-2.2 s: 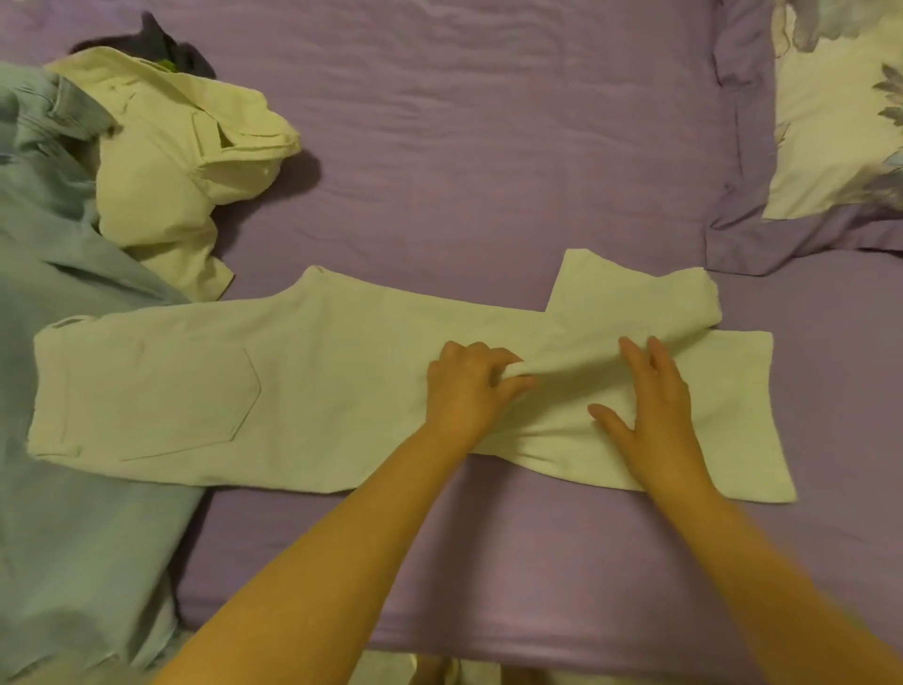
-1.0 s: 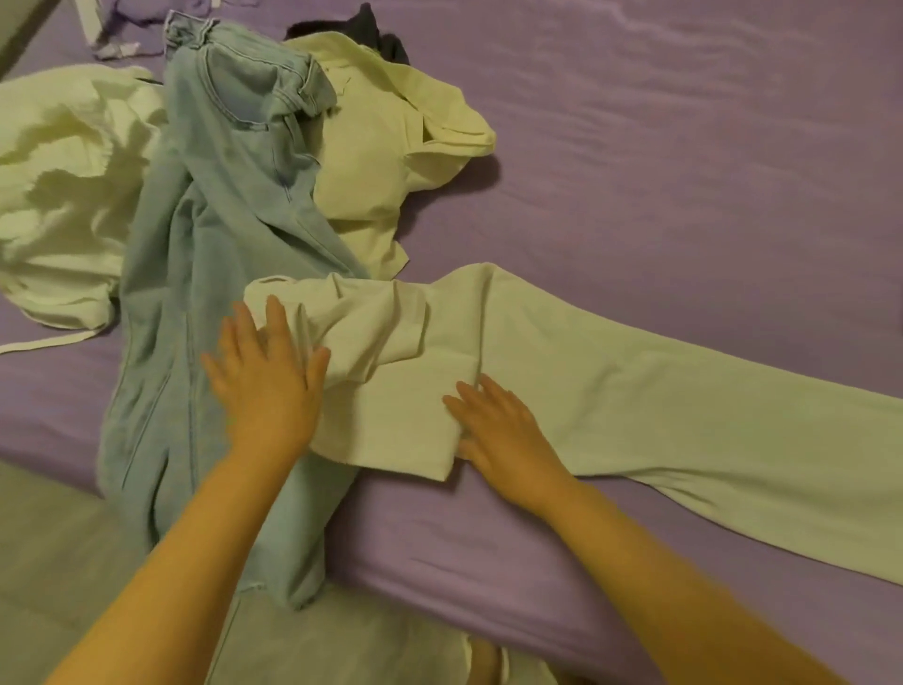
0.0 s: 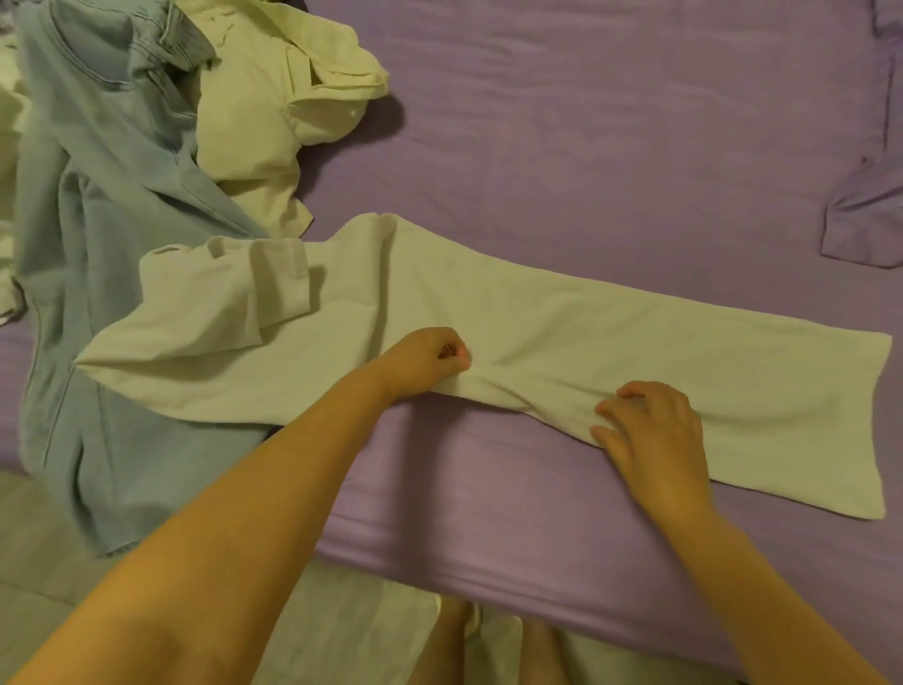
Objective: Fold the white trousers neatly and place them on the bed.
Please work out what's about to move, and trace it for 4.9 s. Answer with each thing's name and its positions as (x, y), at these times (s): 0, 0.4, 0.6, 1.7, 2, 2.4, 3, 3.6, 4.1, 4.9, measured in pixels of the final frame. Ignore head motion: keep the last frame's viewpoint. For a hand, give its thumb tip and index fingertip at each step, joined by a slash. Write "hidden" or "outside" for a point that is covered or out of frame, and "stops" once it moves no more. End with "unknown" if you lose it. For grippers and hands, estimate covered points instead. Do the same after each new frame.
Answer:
white trousers: (480, 332) (480, 341) (473, 347) (485, 321) (503, 332) (505, 332) (486, 340) (486, 340) (424, 313) (444, 326)
left hand: (466, 359)/(465, 362) (485, 400)/(495, 401) (507, 436)/(522, 424) (604, 289)/(616, 279) (690, 368)/(700, 330) (723, 408)/(701, 357) (654, 398)/(641, 353) (438, 377)/(444, 364) (238, 312)/(229, 291) (370, 307)/(396, 289)
right hand: (604, 423)/(608, 409) (635, 440)/(623, 438) (619, 505)/(605, 490) (806, 321)/(802, 333) (809, 322)/(830, 328) (823, 416)/(856, 377) (709, 396)/(719, 363) (487, 384)/(491, 338) (250, 261)/(295, 239) (433, 260)/(443, 245)

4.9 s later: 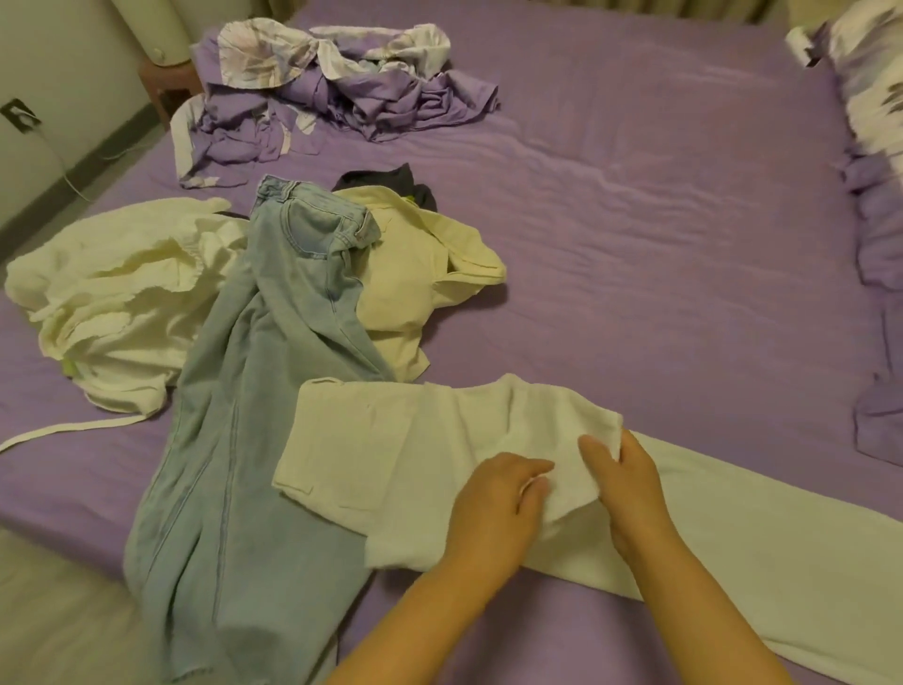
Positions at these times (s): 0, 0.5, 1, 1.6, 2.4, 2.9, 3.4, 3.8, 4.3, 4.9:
white trousers: (578, 487) (639, 513) (699, 498) (664, 472) (574, 499) (574, 499) (574, 499) (574, 499) (567, 488) (665, 531)
left hand: (538, 472)/(551, 456) (786, 400)/(737, 383) outside/(888, 524) outside/(894, 511) (719, 549)/(685, 514) (553, 475)/(527, 420) (505, 453)/(495, 409) (371, 439)/(318, 403) (325, 419)/(317, 421) (520, 486)/(512, 444)
right hand: (580, 436)/(580, 421) outside/(865, 477) outside outside (788, 588)/(786, 582) (571, 496)/(578, 486) (508, 475)/(522, 444) (451, 500)/(452, 451) (407, 491)/(417, 448) (581, 488)/(605, 451)

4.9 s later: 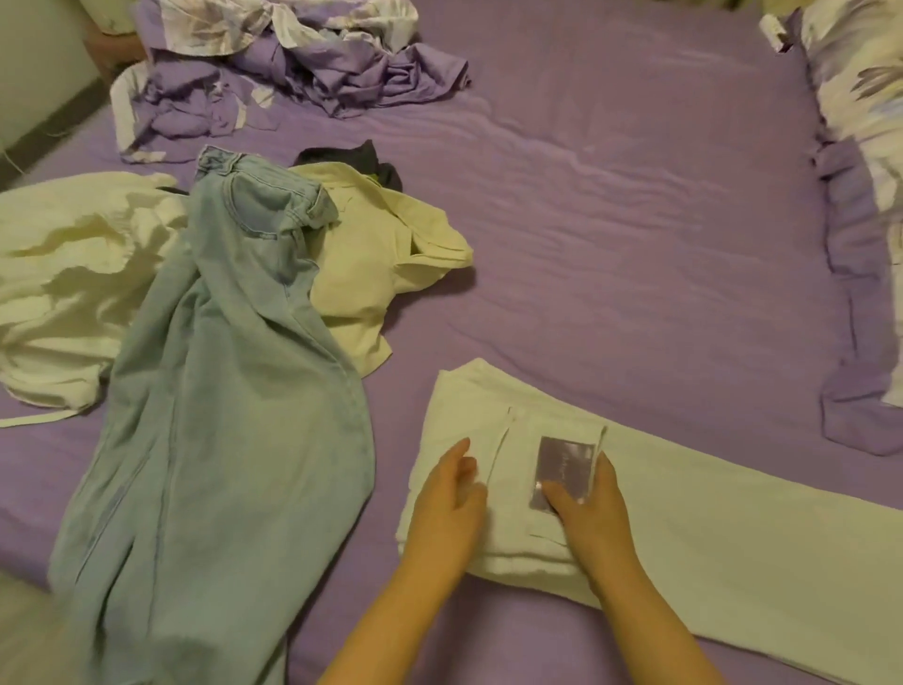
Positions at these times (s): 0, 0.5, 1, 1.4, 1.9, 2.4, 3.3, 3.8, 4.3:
white trousers: (635, 523) (671, 542) (676, 535) (681, 534) (749, 517) (757, 552) (747, 534) (768, 539) (788, 548)
left hand: (479, 481)/(472, 436) (497, 492)/(469, 439) (483, 451)/(457, 434) (524, 420)/(540, 434) (784, 465)/(788, 450) (815, 591)/(804, 542) outside (901, 604)/outside (876, 618)/(895, 584)
right hand: (545, 482)/(571, 442) (619, 510)/(655, 474) (615, 500)/(653, 458) (586, 489)/(590, 460) (866, 532)/(893, 468) outside outside outside/(901, 663) outside/(859, 667)

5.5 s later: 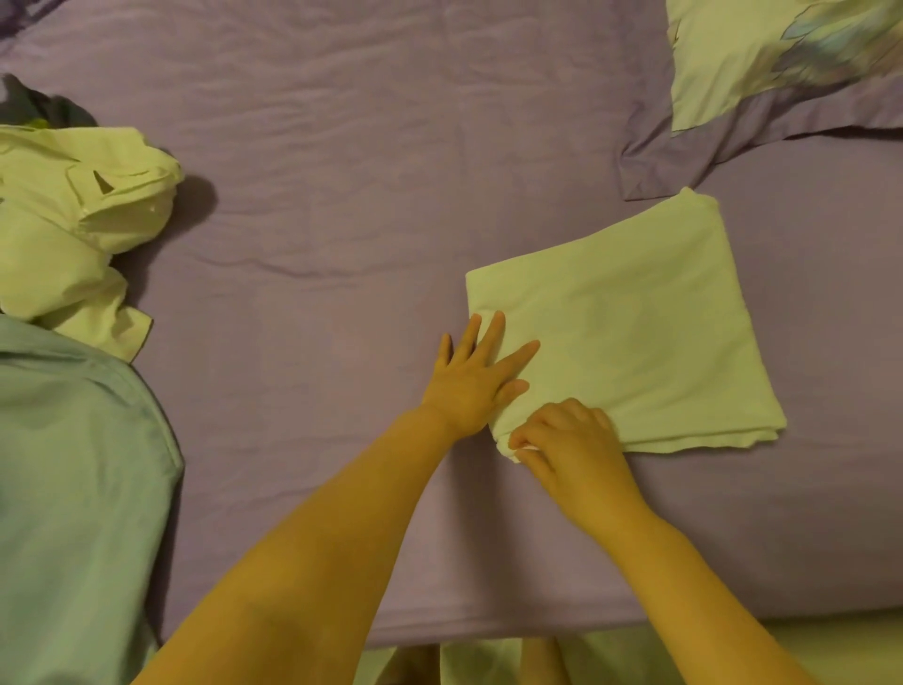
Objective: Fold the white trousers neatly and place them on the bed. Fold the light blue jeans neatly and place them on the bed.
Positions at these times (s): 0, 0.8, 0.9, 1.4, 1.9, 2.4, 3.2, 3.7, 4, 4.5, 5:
white trousers: (628, 332) (626, 330) (625, 330) (624, 332) (624, 333) (624, 333) (605, 351) (548, 203) (517, 121) (510, 133) (510, 133)
left hand: (522, 380)/(529, 337) (523, 374)/(532, 337) (522, 375)/(531, 338) (523, 374)/(532, 337) (581, 412)/(568, 374) (609, 425)/(584, 357) (557, 358)/(473, 329) (444, 178)/(395, 135) (413, 76)/(381, 54) (491, 211)/(473, 182) (434, 352)/(415, 380)
right hand: (518, 461)/(515, 453) (540, 495)/(522, 462) (556, 499)/(527, 466) (567, 502)/(541, 480) (634, 419)/(637, 413) (675, 398)/(682, 383) (677, 342)/(722, 330) (660, 156)/(677, 120) (620, 68)/(652, 4) (574, 202)/(561, 146) (505, 321)/(504, 261)

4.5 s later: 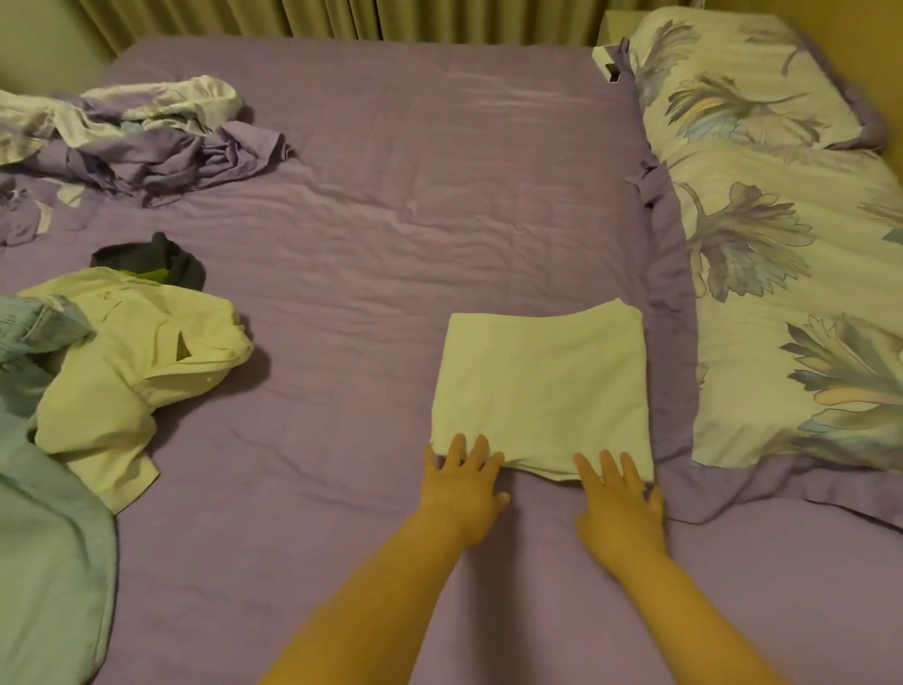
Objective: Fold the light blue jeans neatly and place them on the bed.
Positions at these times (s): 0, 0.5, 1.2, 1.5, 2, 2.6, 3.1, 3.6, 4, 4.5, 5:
light blue jeans: (42, 530) (42, 530) (42, 530) (42, 530) (42, 530) (72, 450) (99, 464) outside outside hidden hidden
left hand: (502, 488)/(494, 446) outside outside outside outside outside outside outside outside unknown
right hand: (584, 505)/(582, 445) (477, 670)/(495, 584) outside outside outside outside outside outside outside unknown

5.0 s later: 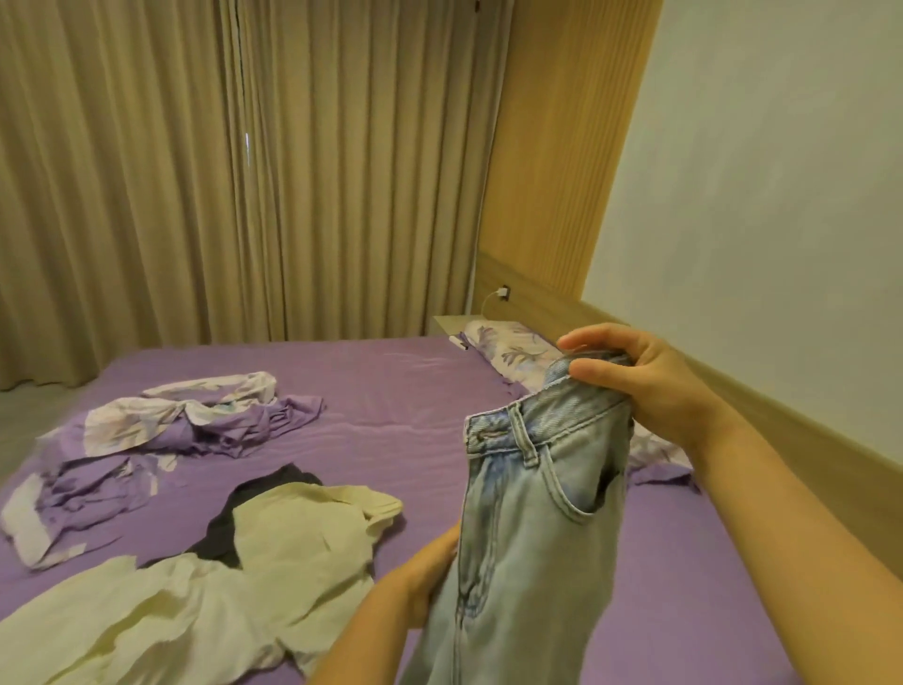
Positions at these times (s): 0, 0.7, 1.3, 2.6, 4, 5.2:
light blue jeans: (529, 572) (610, 472) (555, 603) (523, 655) (518, 660) (516, 661)
left hand: (475, 518)/(503, 573) (541, 381)/(537, 387) (485, 568)/(478, 572) (512, 659)/(510, 639) (507, 630)/(507, 629) (505, 628)/(502, 628)
right hand: (572, 373)/(563, 351) (681, 307)/(678, 299) (588, 521)/(587, 517) (544, 666)/(540, 630) outside/(524, 625) (521, 659)/(514, 647)

